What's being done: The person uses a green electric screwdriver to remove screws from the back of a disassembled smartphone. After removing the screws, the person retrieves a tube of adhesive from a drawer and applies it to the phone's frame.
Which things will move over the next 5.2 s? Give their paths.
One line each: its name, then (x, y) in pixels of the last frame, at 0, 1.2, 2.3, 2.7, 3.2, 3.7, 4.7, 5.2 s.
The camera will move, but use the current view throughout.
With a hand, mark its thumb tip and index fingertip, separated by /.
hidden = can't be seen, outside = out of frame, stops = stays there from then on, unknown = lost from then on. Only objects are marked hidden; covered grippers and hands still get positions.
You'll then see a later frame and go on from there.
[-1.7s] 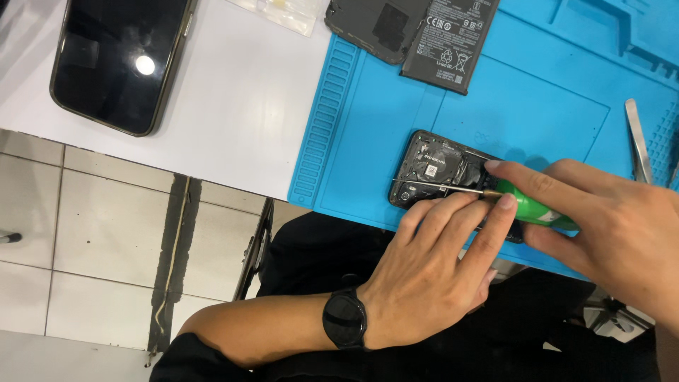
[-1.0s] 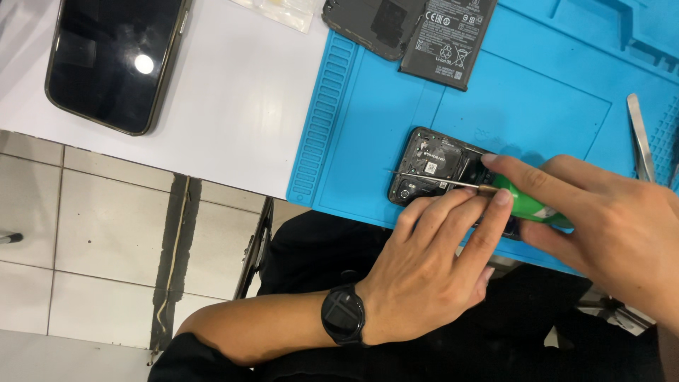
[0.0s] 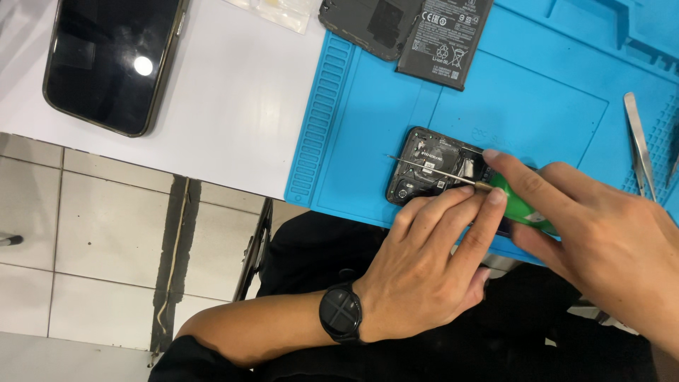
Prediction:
green electric screwdriver: (517, 204) (513, 205) (513, 205) (512, 201) (533, 209) (479, 315) (558, 242) (550, 236)
left hand: (483, 261)/(499, 197) (482, 264)/(495, 198) (484, 263)/(496, 197) (486, 264)/(496, 195) (486, 267)/(495, 209) (430, 288)/(417, 277) (323, 241)/(325, 230) (473, 263)/(500, 230)
right hand: (507, 227)/(494, 155) (506, 227)/(483, 158) (506, 225)/(484, 158) (505, 225)/(485, 157) (514, 239)/(508, 155) (467, 344)/(432, 277) (548, 260)/(538, 190) (543, 259)/(527, 188)

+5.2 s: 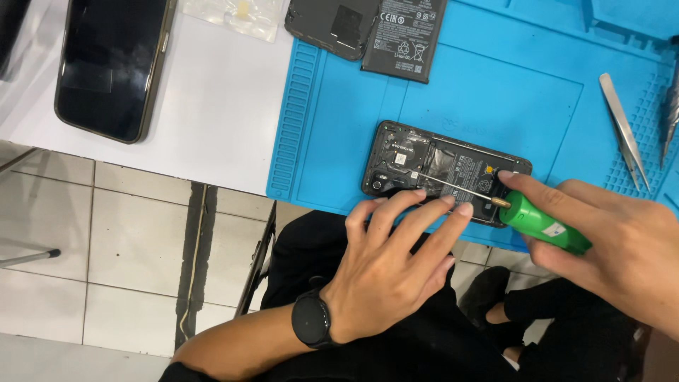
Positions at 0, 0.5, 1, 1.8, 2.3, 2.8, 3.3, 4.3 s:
green electric screwdriver: (533, 220) (530, 216) (526, 220) (520, 212) (517, 208) (514, 206) (509, 203) (516, 200)
left hand: (447, 246)/(465, 210) (465, 246)/(480, 210) (460, 241)/(481, 208) (453, 236)/(492, 210) (452, 235)/(488, 207) (453, 237)/(484, 206) (455, 238)/(477, 203) (467, 237)/(487, 196)
right hand: (528, 244)/(507, 174) (523, 245)/(505, 175) (522, 246)/(501, 175) (514, 237)/(491, 170) (512, 237)/(490, 166) (509, 233)/(487, 164) (505, 232)/(482, 164) (504, 230)/(495, 156)

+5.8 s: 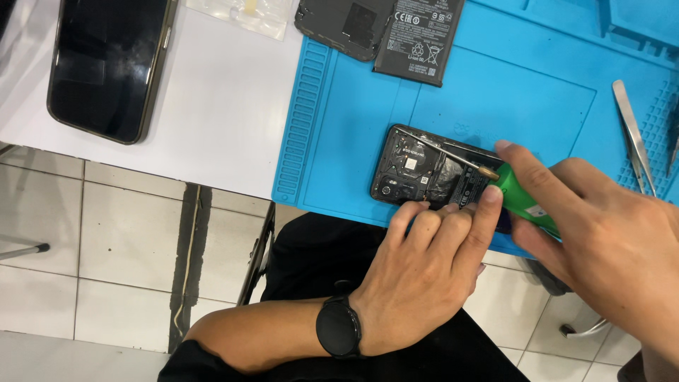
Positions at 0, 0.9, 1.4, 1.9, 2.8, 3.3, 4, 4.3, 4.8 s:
green electric screwdriver: (520, 195) (518, 196) (542, 248) (558, 255) (548, 241) (538, 228) (539, 226) (529, 225) (515, 223)
left hand: (480, 235)/(495, 192) (477, 236)/(494, 194) (481, 273)/(519, 249) (492, 281)/(532, 260) (497, 299)/(532, 250) (501, 305)/(523, 239) (504, 306)/(515, 235) (503, 303)/(506, 234) (499, 303)/(495, 232)
right hand: (508, 220)/(505, 148) (509, 220)/(504, 149) (546, 265)/(516, 202) (566, 274)/(530, 209) (562, 261)/(522, 201) (549, 253)/(513, 190) (548, 246)/(508, 188) (542, 242)/(502, 190) (529, 244)/(494, 188)

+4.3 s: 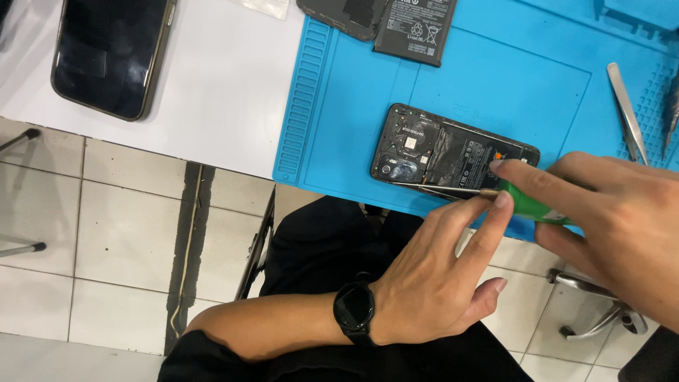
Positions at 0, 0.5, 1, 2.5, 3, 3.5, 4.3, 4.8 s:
green electric screwdriver: (526, 203) (512, 202) (524, 212) (487, 286) (499, 283) (502, 266) (298, 219) outside
left hand: (502, 277)/(503, 201) (497, 277)/(493, 201) (495, 273)/(502, 206) (430, 258)/(417, 249) (395, 228)/(389, 227) (281, 243)/(278, 200) (300, 269)/(286, 168) unknown
right hand: (539, 221)/(499, 168) (527, 222)/(491, 167) (534, 232)/(498, 173) (469, 316)/(444, 253) (487, 309)/(454, 252) (489, 299)/(465, 227) (433, 269)/(425, 200) (545, 212)/(537, 196)

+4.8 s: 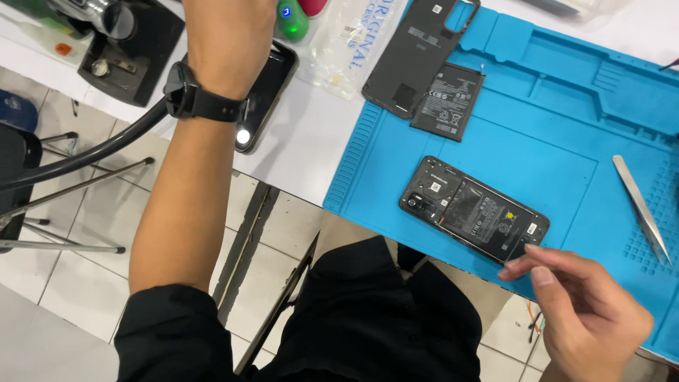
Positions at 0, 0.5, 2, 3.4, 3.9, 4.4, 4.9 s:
green electric screwdriver: (308, 93) (287, 18) stops
wood-fronted drawer: hidden hidden hidden (674, 356) outside outside outside
right hand: (538, 261)/(532, 248) (611, 266)/(608, 258) (649, 260)/(616, 282) outside outside outside outside

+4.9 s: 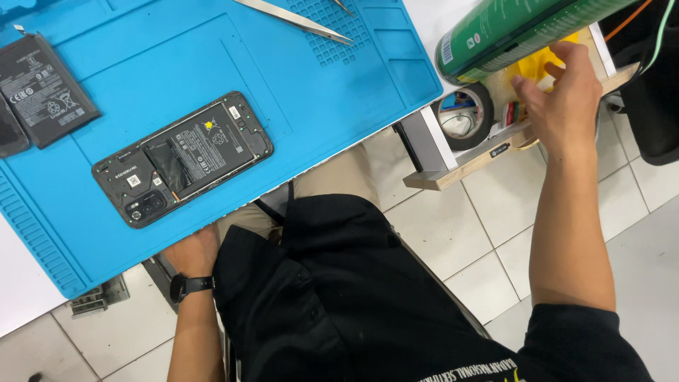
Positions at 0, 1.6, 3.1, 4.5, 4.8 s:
yellow plastic sheet: (539, 66) (518, 82) hidden hidden hidden
adhesive tube: hidden (529, 212) (285, 232) (267, 42) (235, 12)
small white tube cap: hidden hidden (206, 314) hidden outside
left hand: (198, 212)/(204, 226) (187, 213)/(179, 208) (221, 301)/(247, 300) unknown
right hand: (518, 79)/(551, 51) (526, 169)/(518, 166) (261, 265)/(257, 238) (247, 64)/(248, 63) (204, 45)/(224, 64)

